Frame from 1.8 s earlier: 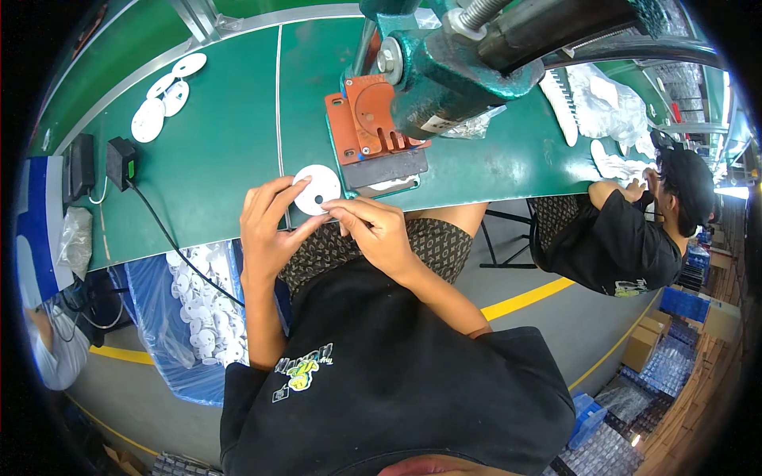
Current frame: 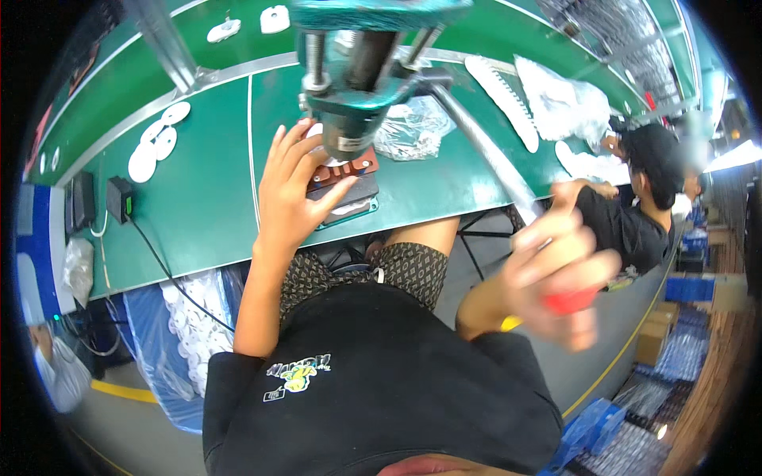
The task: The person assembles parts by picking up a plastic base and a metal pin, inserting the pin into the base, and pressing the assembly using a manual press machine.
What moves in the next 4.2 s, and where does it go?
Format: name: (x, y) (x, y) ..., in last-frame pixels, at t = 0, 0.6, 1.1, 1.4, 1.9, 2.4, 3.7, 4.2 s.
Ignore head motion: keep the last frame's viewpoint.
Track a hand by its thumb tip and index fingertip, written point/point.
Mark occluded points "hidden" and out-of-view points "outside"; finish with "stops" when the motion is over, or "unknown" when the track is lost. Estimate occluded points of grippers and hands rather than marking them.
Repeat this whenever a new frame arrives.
white plastic disc base: (324, 148) (326, 212) (513, 163) (529, 147) stops
white plastic disc base: (142, 164) (142, 164) (142, 164) (139, 166) (141, 171) (241, 198) (283, 225) (282, 225)
press lever with red knob: (498, 164) outside stops
left hand: (342, 179)/(325, 156) (336, 224)/(327, 192) (191, 179)/(184, 163) (153, 180)/(135, 164) (146, 179)/(126, 167) (232, 197)/(220, 184) (286, 247)/(276, 211) (285, 245)/(275, 211)
right hand: (581, 310)/(554, 277) (428, 238)/(467, 195) (484, 171)/(512, 169) (515, 146)/(531, 151) (513, 146)/(524, 143) (375, 125)/(379, 120) (286, 239)/(287, 226) (282, 236)/(285, 224)

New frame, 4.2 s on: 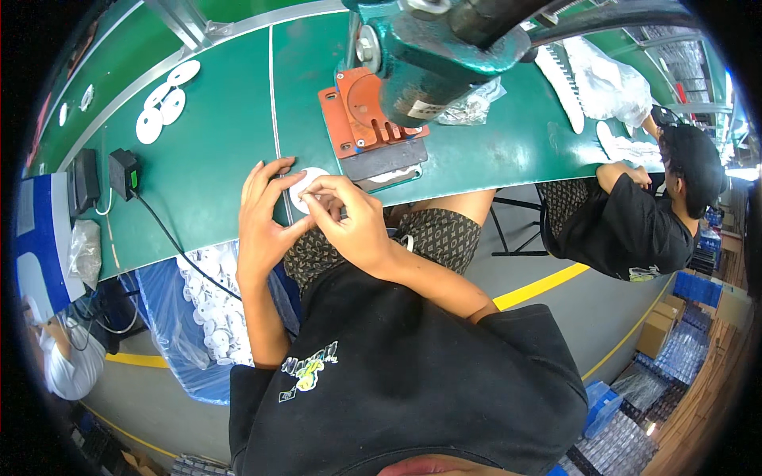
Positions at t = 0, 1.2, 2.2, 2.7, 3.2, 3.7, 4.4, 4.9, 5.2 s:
white plastic disc base: (310, 190) (293, 194) (383, 108) (378, 104) (391, 121) (385, 185) (575, 132) stops
white plastic disc base: (183, 73) (183, 73) (183, 73) (183, 73) (183, 73) (183, 73) (183, 73) (192, 72) (221, 94)
press lever with red knob: (613, 19) (613, 19) (572, 105) (539, 160) (564, 26) stops
small metal pin: (306, 194) (298, 216) hidden hidden hidden hidden hidden hidden hidden
left hand: (311, 212)/(301, 175) (293, 220)/(287, 198) (388, 125)/(390, 84) (396, 136)/(390, 85) (377, 139)/(380, 105) (392, 201)/(386, 175) (198, 83)/(182, 70) (180, 85)/(178, 73) (229, 96)/(230, 82)
right hand: (309, 202)/(313, 189) (386, 220)/(386, 209) unknown

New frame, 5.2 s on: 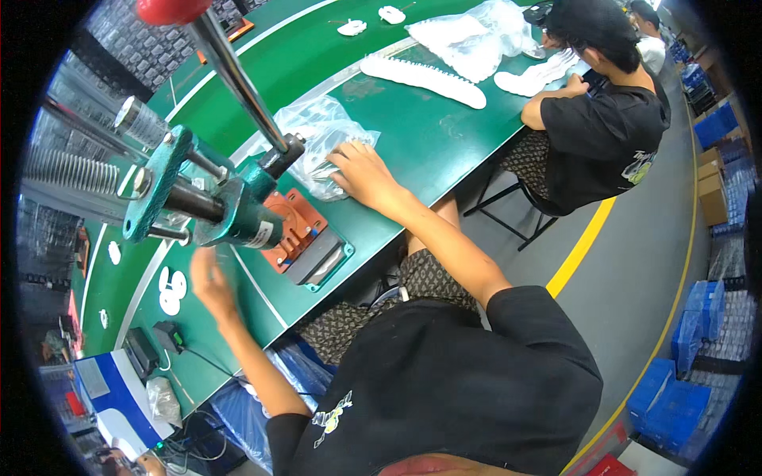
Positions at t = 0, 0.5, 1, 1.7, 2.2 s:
white plastic disc base: (201, 261) (266, 285) (270, 301) (298, 318) (304, 316)
small metal pin: hidden hidden (333, 227) (308, 309) (314, 312)
left hand: (210, 258)/(207, 248) (291, 293)/(268, 279) (291, 302)/(269, 286) (328, 317)/(293, 291) (327, 325)/(294, 294)
right hand: (335, 172)/(333, 161) (337, 167)/(336, 160) (342, 220)/(344, 218) (321, 311)/(318, 304) (322, 316)/(316, 304)

